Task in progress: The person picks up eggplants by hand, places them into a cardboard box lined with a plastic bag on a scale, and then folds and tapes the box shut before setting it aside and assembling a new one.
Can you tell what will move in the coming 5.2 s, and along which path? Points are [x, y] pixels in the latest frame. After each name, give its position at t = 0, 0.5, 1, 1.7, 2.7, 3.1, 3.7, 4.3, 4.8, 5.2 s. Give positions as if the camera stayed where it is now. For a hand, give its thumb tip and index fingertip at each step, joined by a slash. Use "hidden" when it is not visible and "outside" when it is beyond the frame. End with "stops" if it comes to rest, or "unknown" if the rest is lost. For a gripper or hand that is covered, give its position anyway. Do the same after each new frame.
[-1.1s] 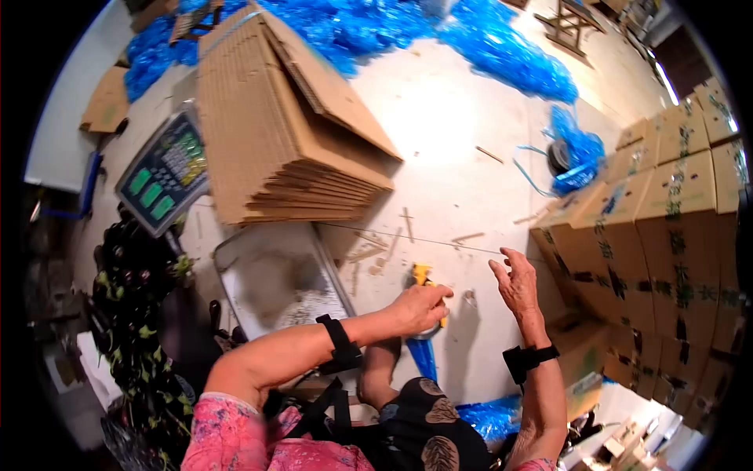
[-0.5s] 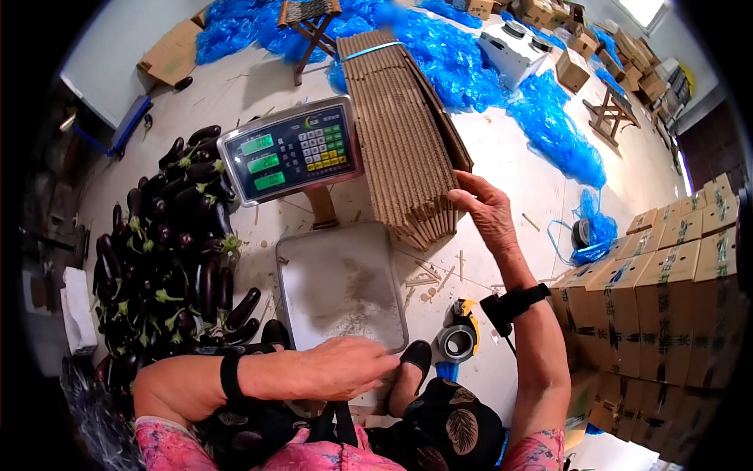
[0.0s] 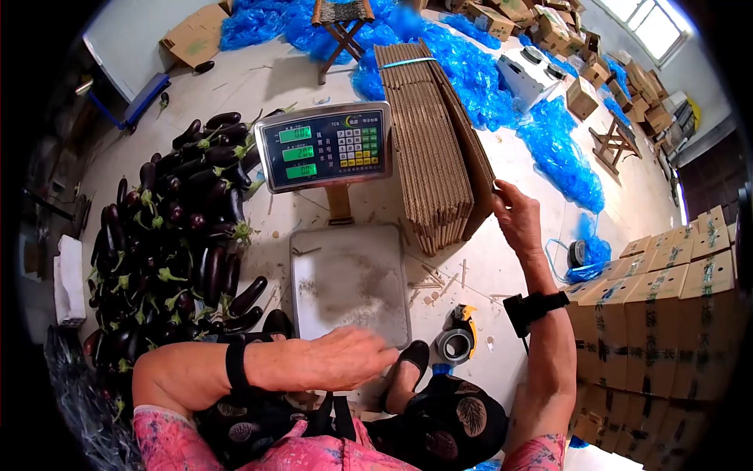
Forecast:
brown cardboard box: [473, 159] [498, 232] [541, 239] [404, 303] [331, 313] [337, 318] [331, 314] [326, 305] [325, 307] [335, 303]
left hand: [374, 375]/[383, 360] [361, 387]/[370, 376] [348, 375]/[362, 362] [228, 172]/[251, 161] [193, 242]/[218, 200] [264, 348]/[260, 289] [185, 317]/[192, 242] [203, 233]/[239, 222] [253, 236]/[274, 226] [261, 241]/[268, 229]
right hand: [493, 193]/[494, 181] [515, 281]/[526, 245] [601, 328]/[600, 323] outside/[478, 463] [434, 374]/[429, 362] [329, 327]/[298, 302] [311, 315]/[274, 292] [305, 385]/[333, 314] [294, 396]/[297, 330] [376, 348]/[387, 307]

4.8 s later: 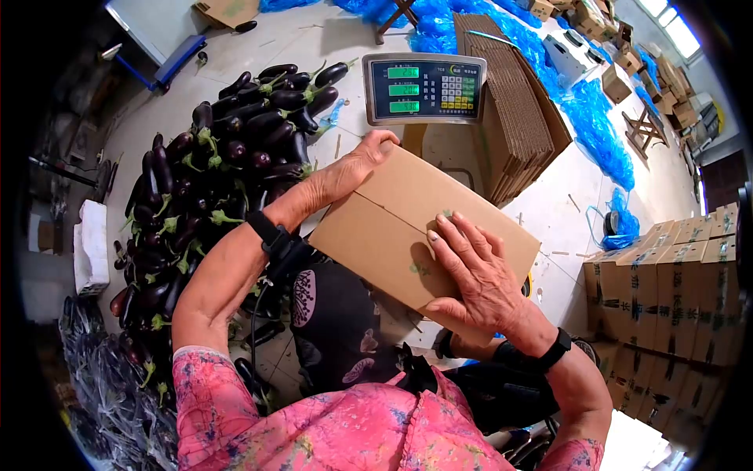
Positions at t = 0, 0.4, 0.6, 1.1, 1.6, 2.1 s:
brown cardboard box: [421, 235] [427, 240] [441, 227] [441, 241] [461, 245] [446, 236]
yellow tape dispenser with tape roll: [517, 284] [517, 284] [517, 284] [517, 284] [549, 272] [613, 241]
left hand: [389, 147]/[399, 144] [389, 155]/[390, 148] [385, 143]/[386, 139] [401, 146]/[396, 145] [423, 143]/[422, 145] [417, 144]/[416, 144]
right hand: [427, 308]/[435, 236] [515, 248]/[526, 209] [600, 260]/[604, 249] [516, 292]/[534, 281] [547, 273]/[552, 265] [604, 273]/[610, 235]

